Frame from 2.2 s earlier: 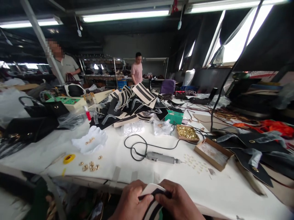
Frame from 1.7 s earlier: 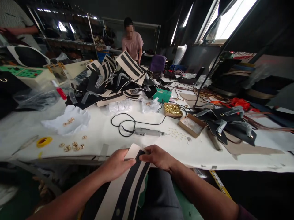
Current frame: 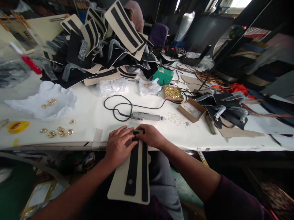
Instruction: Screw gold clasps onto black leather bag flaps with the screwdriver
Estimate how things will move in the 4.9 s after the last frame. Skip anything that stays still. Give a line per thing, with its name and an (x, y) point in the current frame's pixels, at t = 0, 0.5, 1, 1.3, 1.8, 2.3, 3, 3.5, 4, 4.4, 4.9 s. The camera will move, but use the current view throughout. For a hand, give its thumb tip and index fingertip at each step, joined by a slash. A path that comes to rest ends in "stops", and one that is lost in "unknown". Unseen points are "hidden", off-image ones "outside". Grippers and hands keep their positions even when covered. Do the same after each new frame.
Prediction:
right hand: (138, 136)/(136, 132) (138, 136)/(137, 126) (139, 135)/(138, 125) (162, 131)/(161, 129) (180, 127)/(178, 127) (177, 134)/(176, 135) (177, 132)/(177, 133) (135, 138)/(134, 140) (136, 138)/(135, 139) stops

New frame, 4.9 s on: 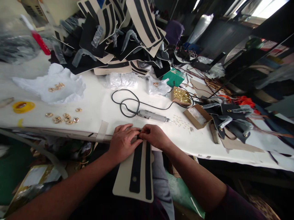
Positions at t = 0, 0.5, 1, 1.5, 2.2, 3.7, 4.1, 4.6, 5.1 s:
gray corded electric screwdriver: (153, 116) (153, 116) (153, 116) (153, 116) (153, 116) (153, 112) (167, 110) (158, 113) (157, 114)
right hand: (141, 137)/(141, 136) (141, 136)/(142, 137) (141, 136)/(142, 137) (141, 136)/(141, 136) (141, 135)/(142, 135) (154, 116)/(152, 110) (159, 110)/(155, 112) (140, 117)/(144, 122) (139, 120)/(143, 124)

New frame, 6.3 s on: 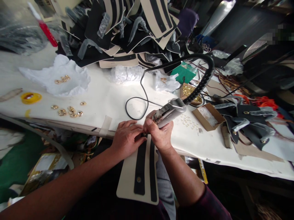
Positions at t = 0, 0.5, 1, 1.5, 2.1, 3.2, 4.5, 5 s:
black and beige leather bag flap: (138, 167) (138, 167) (138, 167) (139, 167) (139, 166) (139, 166) (149, 170) (149, 173)
left hand: (144, 136)/(146, 131) (143, 136)/(146, 130) (144, 135)/(145, 131) (144, 136)/(145, 129) (143, 135)/(145, 130) (143, 136)/(144, 130) (145, 139)/(150, 126) (144, 144)/(142, 126)
right hand: (144, 119)/(148, 126) (139, 121)/(147, 126) (136, 123)/(147, 126) (137, 123)/(147, 125) (137, 122)/(147, 126) (139, 119)/(148, 125) (152, 135)/(155, 123) (154, 147)/(153, 145)

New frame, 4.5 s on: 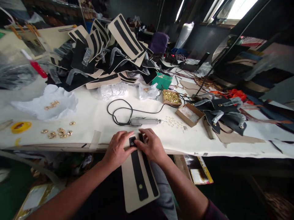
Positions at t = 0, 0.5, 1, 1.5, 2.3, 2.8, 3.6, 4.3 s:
black and beige leather bag flap: (138, 173) (137, 175) (136, 175) (131, 169) (141, 205) (140, 204) (120, 167) (119, 166)
left hand: (133, 145)/(134, 132) (132, 150)/(127, 134) (134, 150)/(129, 152) (125, 163)/(128, 168) (124, 199)/(128, 209) (122, 195)/(126, 205) (117, 151)/(112, 148) (119, 149)/(116, 144)
right hand: (137, 139)/(140, 129) (138, 149)/(137, 148) (140, 153)/(137, 152) (142, 178)/(137, 166) (142, 195)/(139, 193) (142, 203)/(135, 194) (119, 155)/(116, 149) (123, 148)/(120, 150)

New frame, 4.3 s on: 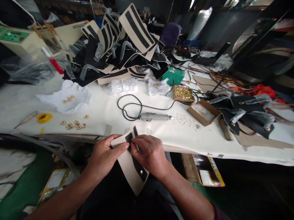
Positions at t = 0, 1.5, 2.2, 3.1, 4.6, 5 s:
black and beige leather bag flap: (131, 160) (128, 157) (128, 187) (125, 190) (128, 171) (128, 181)
small gold clasp: (143, 138) (143, 138) (143, 138) (143, 138) (135, 154) (131, 171)
left hand: (130, 143)/(127, 139) (124, 152)/(125, 147) (120, 190)/(126, 184) (115, 195)/(125, 189) (120, 169)/(129, 171) (123, 182)/(129, 177)
right hand: (134, 143)/(131, 144) (169, 130)/(165, 129) (144, 194)/(134, 180) (146, 144)/(145, 138) (132, 160)/(133, 157) (134, 174)/(123, 174)

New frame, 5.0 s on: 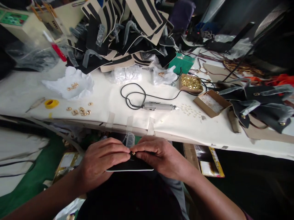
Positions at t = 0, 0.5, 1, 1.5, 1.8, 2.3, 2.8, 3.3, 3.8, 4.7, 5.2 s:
black and beige leather bag flap: (130, 161) (131, 172) (135, 174) (136, 173) (135, 171) (135, 171) (134, 168) (136, 168) (137, 167) (138, 154) (130, 159)
small gold clasp: (134, 153) (133, 157) (136, 158) (139, 160) (138, 153) (138, 158) (137, 151) (137, 154) (139, 158) (140, 146) hidden
left hand: (126, 162)/(132, 158) (126, 168)/(131, 167) (128, 170)/(134, 167) (130, 168)/(135, 166) (129, 166)/(135, 164) (128, 169)/(133, 165) (129, 175)/(134, 162) (130, 163)/(136, 163) (134, 163)/(140, 161) (135, 149)/(137, 148) (142, 130)/(142, 127)
right hand: (136, 155)/(125, 155) (136, 158)/(130, 159) (137, 160)/(135, 163) (137, 162)/(140, 162) (133, 162)/(139, 161) (136, 158)/(140, 160) (132, 158)/(138, 160) (134, 159)/(140, 163) (138, 156)/(143, 164) (140, 159)/(139, 154) (148, 134)/(147, 138)

